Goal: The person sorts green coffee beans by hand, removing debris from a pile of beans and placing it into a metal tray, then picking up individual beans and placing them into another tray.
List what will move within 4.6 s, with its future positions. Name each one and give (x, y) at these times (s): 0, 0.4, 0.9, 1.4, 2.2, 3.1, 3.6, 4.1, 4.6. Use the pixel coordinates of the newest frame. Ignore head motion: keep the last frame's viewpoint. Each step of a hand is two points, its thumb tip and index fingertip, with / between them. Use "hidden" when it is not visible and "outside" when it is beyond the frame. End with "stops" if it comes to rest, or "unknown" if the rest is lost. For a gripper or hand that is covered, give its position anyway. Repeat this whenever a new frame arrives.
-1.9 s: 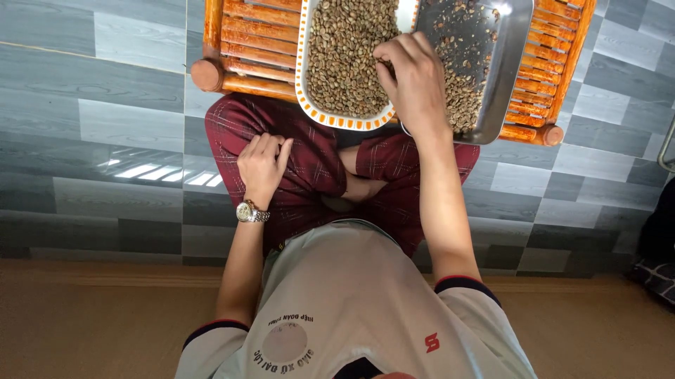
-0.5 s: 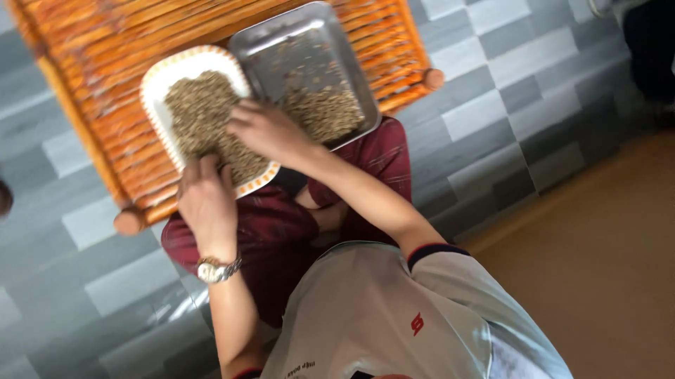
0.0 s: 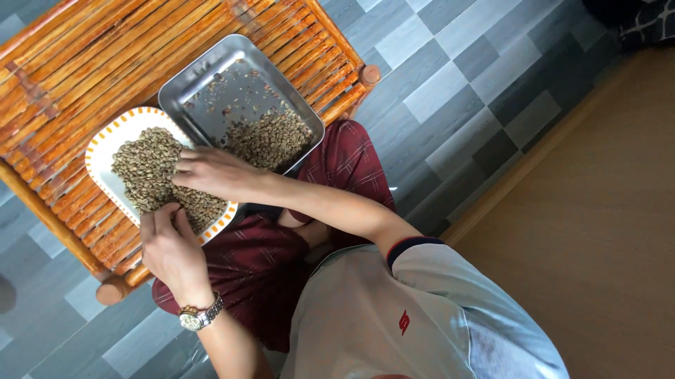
green coffee bean: hidden hidden hidden (158, 195) (226, 152) hidden hidden hidden hidden
green coffee bean: hidden hidden hidden (139, 228) (219, 167) hidden hidden hidden hidden
left hand: (183, 212)/(176, 209) (175, 213)/(174, 207) (140, 234)/(139, 225) (142, 233)/(136, 230) (219, 173)/(213, 170) (206, 188)/(197, 184) (150, 231)/(133, 227) (145, 231)/(138, 228) (137, 231)/(134, 229)
right hand: (184, 174)/(185, 181) (176, 181)/(177, 186) (167, 186)/(155, 188) (162, 189)/(159, 193) (233, 153)/(229, 150) (230, 162)/(222, 157) (172, 207)/(156, 202) (166, 206)/(155, 203) (163, 207)/(158, 207)

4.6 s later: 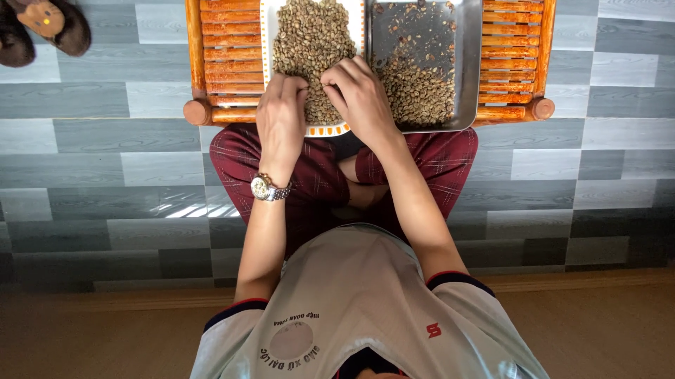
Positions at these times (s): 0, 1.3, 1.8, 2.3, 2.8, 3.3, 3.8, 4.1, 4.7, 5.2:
green coffee bean: hidden hidden hidden hidden (299, 100) (301, 100) (388, 105) hidden hidden hidden
left hand: (299, 91)/(300, 88) (389, 98)/(379, 100) (304, 115)/(287, 104) (291, 103)/(289, 92) (297, 103)/(297, 101) (302, 103)/(299, 103) (386, 109)/(385, 107) (406, 110)/(413, 91) (294, 87)/(275, 70) (293, 89)/(293, 70)
right hand: (326, 87)/(326, 83) (421, 101)/(424, 100) (388, 100)/(390, 97) (313, 100)/(314, 90) (310, 97)/(309, 97) (339, 98)/(339, 101) (414, 98)/(414, 100) (429, 94)/(429, 97) (369, 94)/(373, 94) (316, 83)/(309, 70)

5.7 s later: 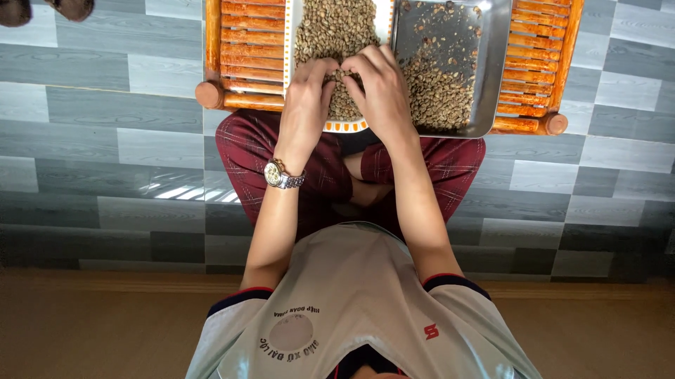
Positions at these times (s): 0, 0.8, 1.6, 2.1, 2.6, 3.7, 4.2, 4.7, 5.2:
green coffee bean: hidden (347, 74) (338, 73) (359, 72) (468, 95) hidden hidden hidden hidden
left hand: (328, 88)/(335, 65) (329, 85)/(336, 67) (327, 82)/(332, 70) (326, 82)/(332, 67) (343, 82)/(347, 68) (353, 102)/(344, 86) (336, 100)/(333, 85) (328, 100)/(329, 85) (328, 99)/(330, 89)
right hand: (344, 76)/(348, 70) (347, 76)/(348, 72) (343, 75)/(343, 73) (358, 70)/(359, 70) (465, 98)/(469, 94) (473, 103)/(480, 96) (379, 96)/(383, 87) (368, 90)/(365, 81) (364, 88)/(369, 90)

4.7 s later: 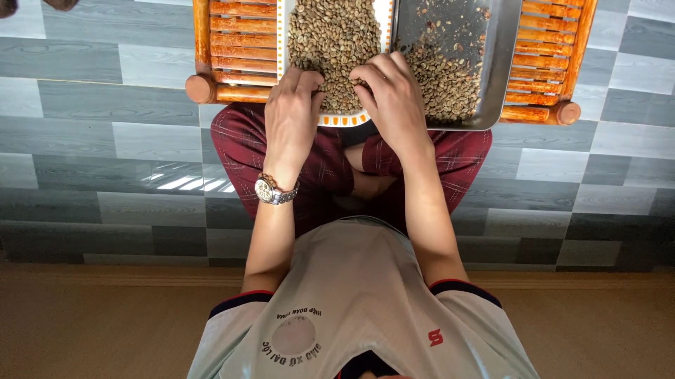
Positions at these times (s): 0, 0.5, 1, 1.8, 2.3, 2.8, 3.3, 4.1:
left hand: (317, 97)/(316, 82) (316, 96)/(317, 85) (318, 93)/(321, 89) (432, 87)/(432, 86) (410, 100)/(410, 94) (317, 84)/(316, 71) (305, 61)/(304, 54) (304, 65)/(302, 69)
right hand: (358, 86)/(355, 76) (355, 84)/(359, 86) (417, 97)/(421, 96) (502, 111)/(515, 111) (464, 103)/(480, 98) (442, 98)/(450, 94) (373, 94)/(377, 84) (338, 67)/(339, 64)

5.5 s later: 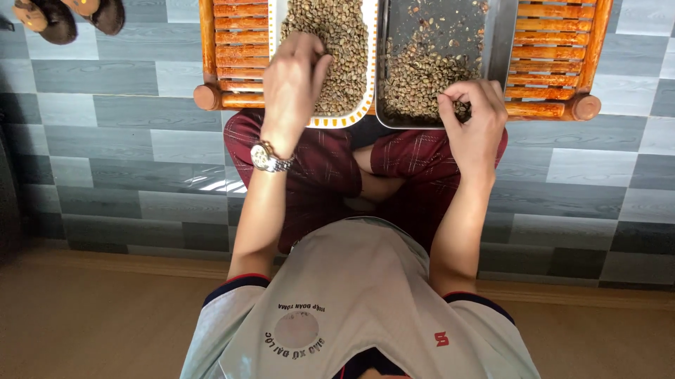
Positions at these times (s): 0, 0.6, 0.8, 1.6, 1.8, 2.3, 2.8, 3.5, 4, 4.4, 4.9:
green coffee bean: hidden hidden hidden (303, 61) (306, 61) (407, 84) hidden hidden hidden hidden hidden
left hand: (320, 52)/(317, 51) (313, 54)/(310, 50) (303, 58)/(301, 53) (301, 62)/(295, 58) (305, 66)/(300, 59) (403, 86)/(400, 78) (414, 97)/(404, 83) (309, 52)/(307, 42) (296, 68)/(297, 48) (296, 71)/(295, 57) (290, 77)/(292, 59)
right hand: (441, 98)/(447, 96) (394, 75)/(397, 73) (354, 56)/(355, 54) (332, 45)/(334, 48) (340, 51)/(340, 55) (450, 83)/(453, 79) (457, 88)/(463, 86) (359, 68)/(362, 67) (316, 54)/(315, 43) (310, 65)/(309, 53) (320, 72)/(318, 60)

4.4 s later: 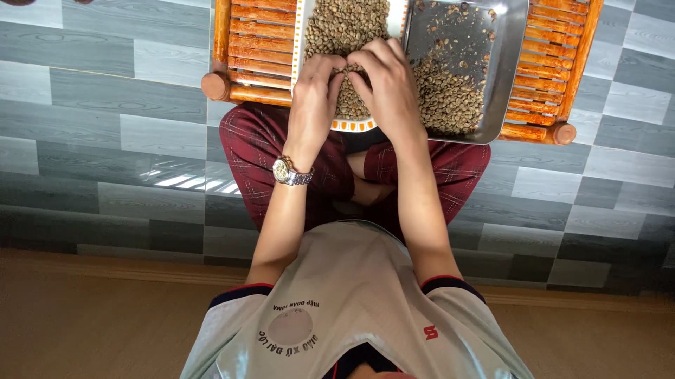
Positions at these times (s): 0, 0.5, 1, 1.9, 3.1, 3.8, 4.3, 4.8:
green coffee bean: hidden hidden hidden hidden hidden hidden (342, 74) (357, 75)
left hand: (340, 78)/(343, 64) (333, 83)/(340, 66) (335, 82)/(343, 70) (365, 86)/(370, 77) (361, 78)/(354, 59) (340, 73)/(341, 65) (338, 78)/(337, 73) (352, 78)/(351, 71)
right hand: (349, 72)/(351, 61) (357, 80)/(360, 69) (355, 78)/(359, 73) (446, 102)/(453, 99) (440, 105)/(445, 104) (386, 81)/(390, 80) (368, 69)/(375, 70) (410, 84)/(413, 86)

